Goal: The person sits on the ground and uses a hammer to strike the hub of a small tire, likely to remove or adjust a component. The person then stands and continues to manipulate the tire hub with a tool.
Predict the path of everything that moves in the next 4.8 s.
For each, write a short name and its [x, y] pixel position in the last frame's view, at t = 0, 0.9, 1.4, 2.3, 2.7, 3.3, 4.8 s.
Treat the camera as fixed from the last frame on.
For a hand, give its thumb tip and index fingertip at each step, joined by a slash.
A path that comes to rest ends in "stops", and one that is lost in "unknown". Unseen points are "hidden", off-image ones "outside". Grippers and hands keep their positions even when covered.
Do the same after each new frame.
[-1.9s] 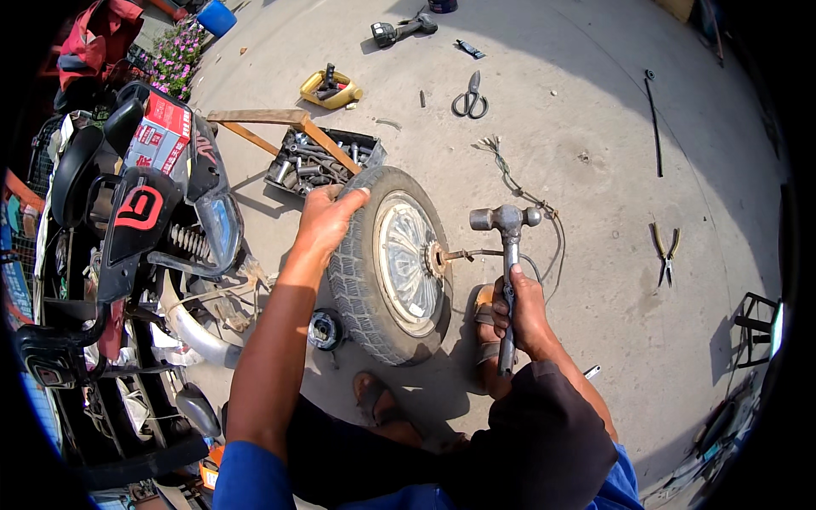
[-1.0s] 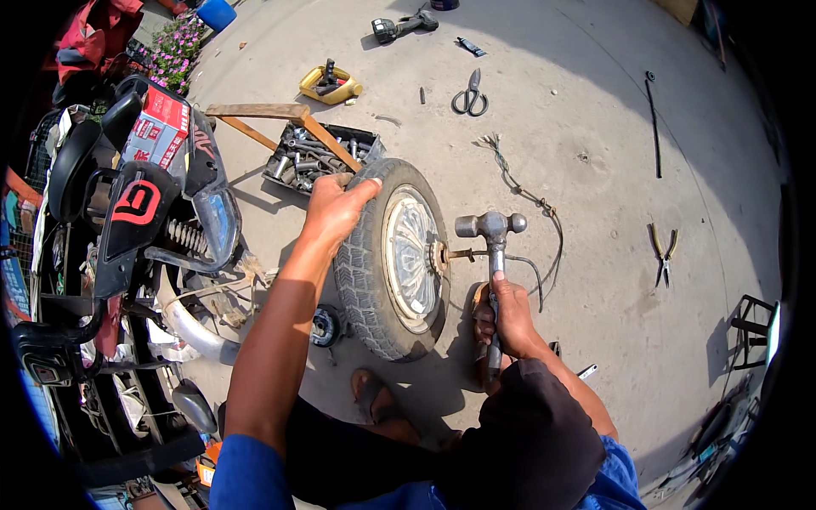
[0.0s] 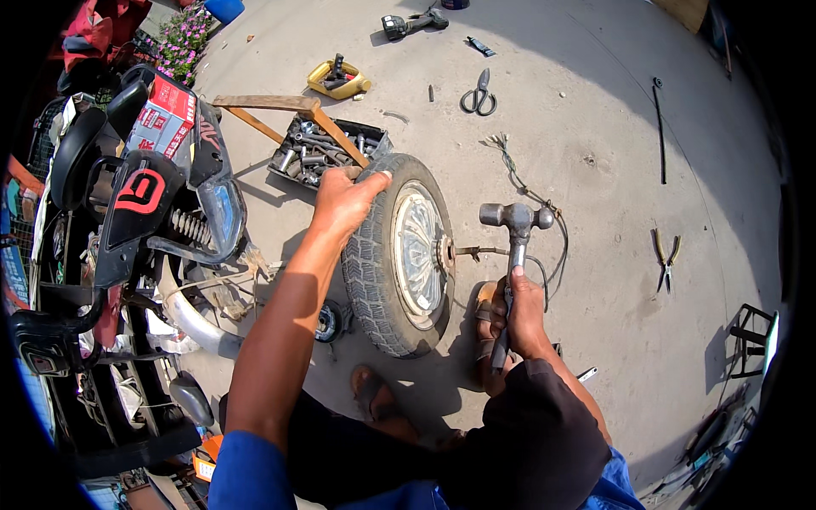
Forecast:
ball-peen hammer: [516, 261] [486, 273] [488, 267] [463, 259] [465, 261] [519, 246] [480, 276]
left hand: [387, 177]/[382, 184] [380, 179]/[374, 184] [385, 180]/[378, 183] [385, 182]/[382, 185] [395, 184]/[385, 186] [395, 183]/[388, 185] [400, 157]/[382, 172]
right hand: [517, 266]/[501, 300] [488, 276]/[481, 307] [490, 272]/[485, 303] [462, 268]/[469, 294] [461, 272]/[470, 299] [514, 254]/[497, 285] [472, 293]/[480, 312]

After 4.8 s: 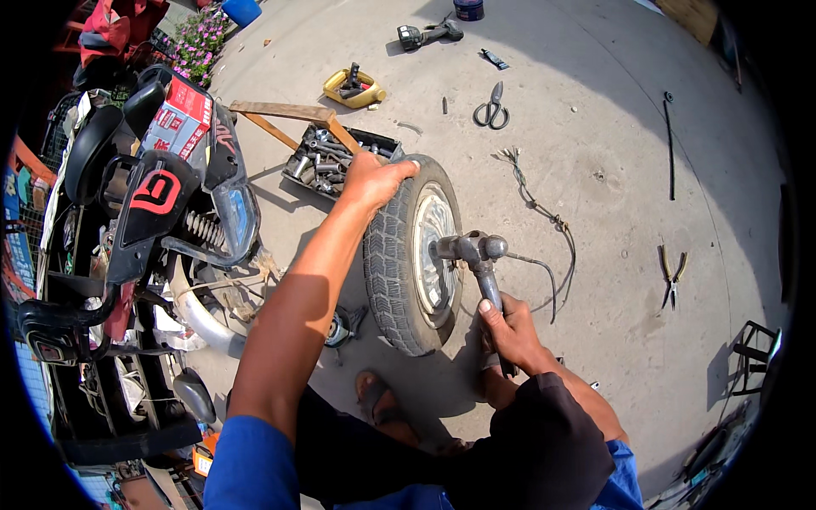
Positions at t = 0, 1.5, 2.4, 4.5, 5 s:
small scooter wheel with tire and cable: [413, 255] [402, 253] [407, 296] stops
ball-peen hammer: [488, 287] [496, 278] [481, 285] [509, 287] [498, 280]
left hand: [415, 166]/[397, 181] [396, 164]/[386, 176] [396, 302]/[359, 247] [362, 324]/[332, 264] [382, 316]/[346, 257]
right hand: [480, 304]/[487, 322] [493, 285]/[486, 317] [480, 287]/[481, 316] [512, 278]/[499, 297] [497, 272]/[489, 292]

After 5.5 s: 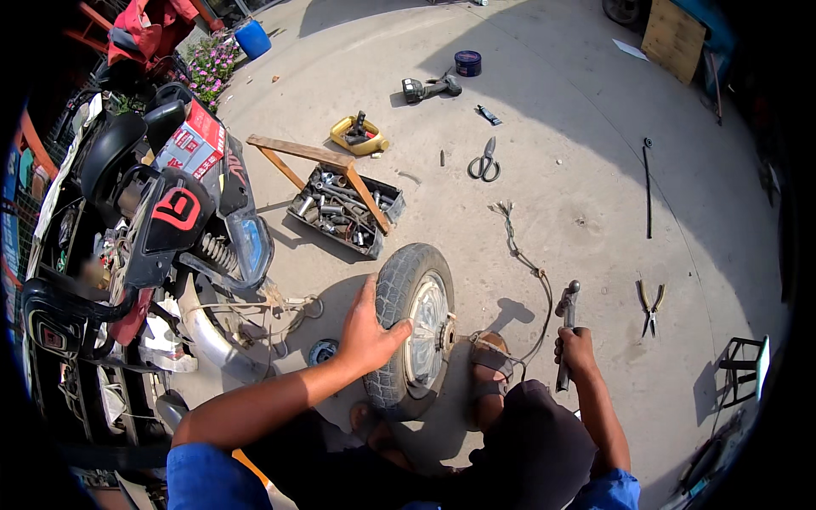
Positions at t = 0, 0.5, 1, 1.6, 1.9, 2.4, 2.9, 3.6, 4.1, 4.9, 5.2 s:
small scooter wheel with tire and cable: [412, 331] [420, 329] [408, 324] [409, 310] [418, 318] [403, 267] [405, 164] [428, 153] [455, 149] [425, 179] [538, 242]
ball-peen hammer: [567, 325] [597, 359] [588, 384] stops
dark-handled screwdriver-like tool: [446, 71] [446, 71] [446, 71] [446, 71] [446, 71] [446, 71] [446, 71] [448, 93] hidden hidden hidden
left hand: [408, 322]/[373, 276] [435, 293]/[397, 249] [427, 296]/[398, 271] [410, 327]/[383, 309] [419, 338]/[389, 320] [392, 308]/[354, 274] [432, 192]/[379, 192] [473, 129]/[435, 151] [504, 118]/[471, 145] [522, 152]/[482, 213] [593, 201]/[586, 311]
right hand: [560, 329]/[560, 340] [591, 396]/[596, 395] [596, 313]/[602, 313] [581, 294]/[584, 293] [614, 386]/[613, 393] [712, 459]/[711, 463] [647, 97]/[654, 108] [449, 90]/[451, 90] [446, 99]/[445, 95] [599, 2]/outside [561, 9]/[550, 12]

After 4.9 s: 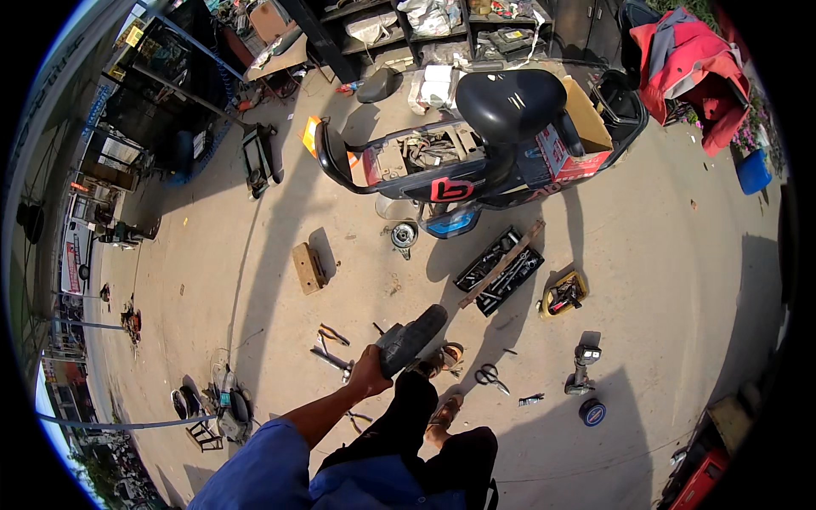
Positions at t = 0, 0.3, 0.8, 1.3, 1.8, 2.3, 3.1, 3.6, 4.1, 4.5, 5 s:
small scooter wheel with tire and cable: [411, 340] [353, 360] [285, 379] [236, 399] [218, 403] [216, 357] [172, 324] [170, 297] [164, 280] [162, 280] [156, 260]
dark-handled screwdriver-like tool: hidden hidden hidden hidden hidden hidden hidden hidden [222, 187] [218, 191] [227, 154]
left hand: [390, 379]/[378, 352] [351, 381]/[330, 360] [287, 395]/[269, 388] [234, 411]/[229, 415] [208, 413]/[211, 420] [211, 369]/[211, 376] [166, 329]/[167, 333] [163, 305]/[164, 310] [161, 287]/[159, 293] [160, 284]/[157, 291] [151, 263]/[150, 271]
right hand: outside [533, 509]/[544, 500] [523, 448]/[534, 441] [462, 349]/[474, 347] [346, 243]/[365, 244] [296, 246]/[307, 253] [266, 226]/[273, 229] [235, 184]/[242, 185] [227, 188]/[229, 187] [223, 193]/[225, 191] [233, 157]/[234, 155]

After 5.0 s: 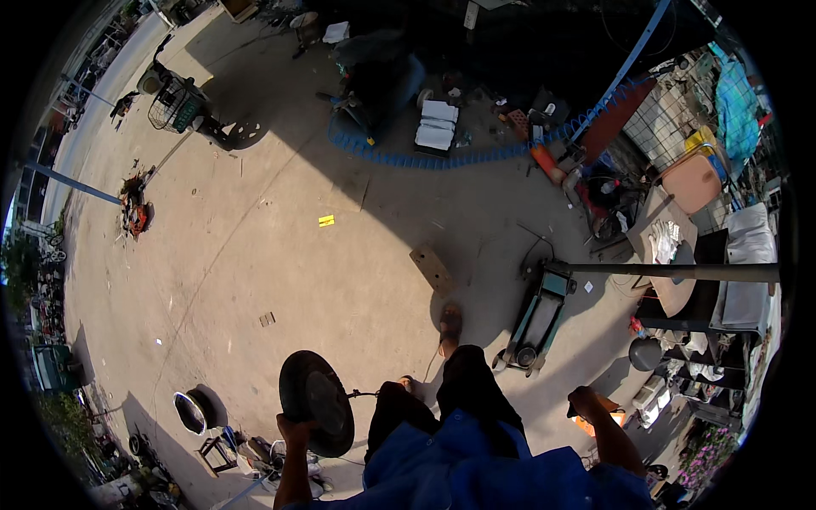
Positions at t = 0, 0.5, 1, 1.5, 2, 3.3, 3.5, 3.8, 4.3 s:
small scooter wheel with tire and cable: [316, 403] [312, 341] [303, 311] [311, 292] [352, 256] [378, 251] stops
dark-handled screwdriver-like tool: [573, 411] [583, 386] [562, 398] [577, 344] [550, 193] [427, 216] [421, 221] [411, 232] [409, 238]
left hand: [316, 422]/[294, 414] [307, 366]/[287, 359] [303, 331]/[282, 323] [311, 310]/[290, 302] [356, 273]/[335, 275] [368, 251]/[360, 261] [369, 250]/[361, 261] [385, 249]/[372, 264] [371, 247]/[361, 259]
right hand: [568, 407]/[571, 405] [579, 376]/[580, 374] [559, 393]/[560, 392] [575, 337]/[577, 337] [544, 191]/[547, 194] [431, 216]/[428, 213] [424, 228]/[421, 226] [417, 234]/[408, 232] [413, 243]/[406, 241]

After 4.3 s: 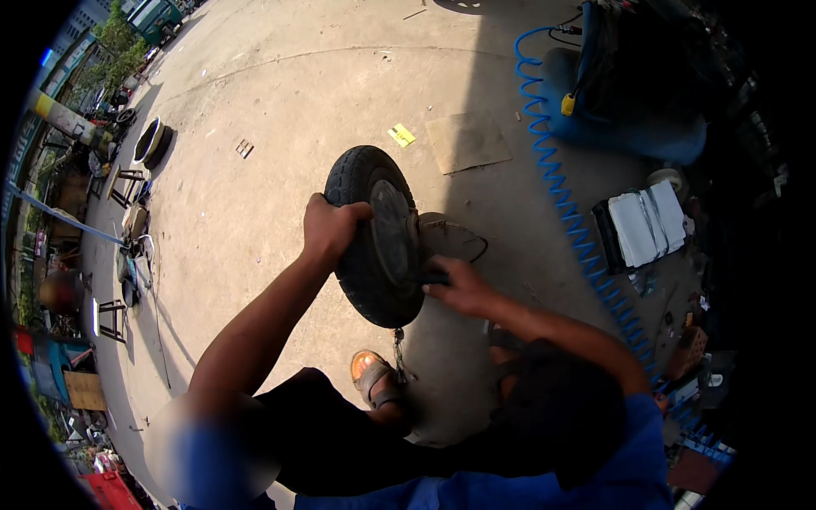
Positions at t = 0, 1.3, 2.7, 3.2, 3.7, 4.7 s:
small scooter wheel with tire and cable: [375, 237] [381, 232] [378, 243] [379, 244] [380, 243] [384, 256]
dark-handled screwdriver-like tool: [433, 277] [427, 273] [441, 270] [431, 249] [427, 254] [433, 267]
left hand: [363, 211]/[339, 209] [374, 206]/[350, 202] [367, 227]/[341, 220] [370, 232]/[343, 222] [373, 233]/[345, 223] [382, 258]/[348, 246]
right hand: [426, 290]/[426, 274] [415, 284]/[422, 267] [422, 264]/[425, 276] [409, 245]/[420, 262] [406, 248]/[410, 258] [411, 261]/[411, 276]

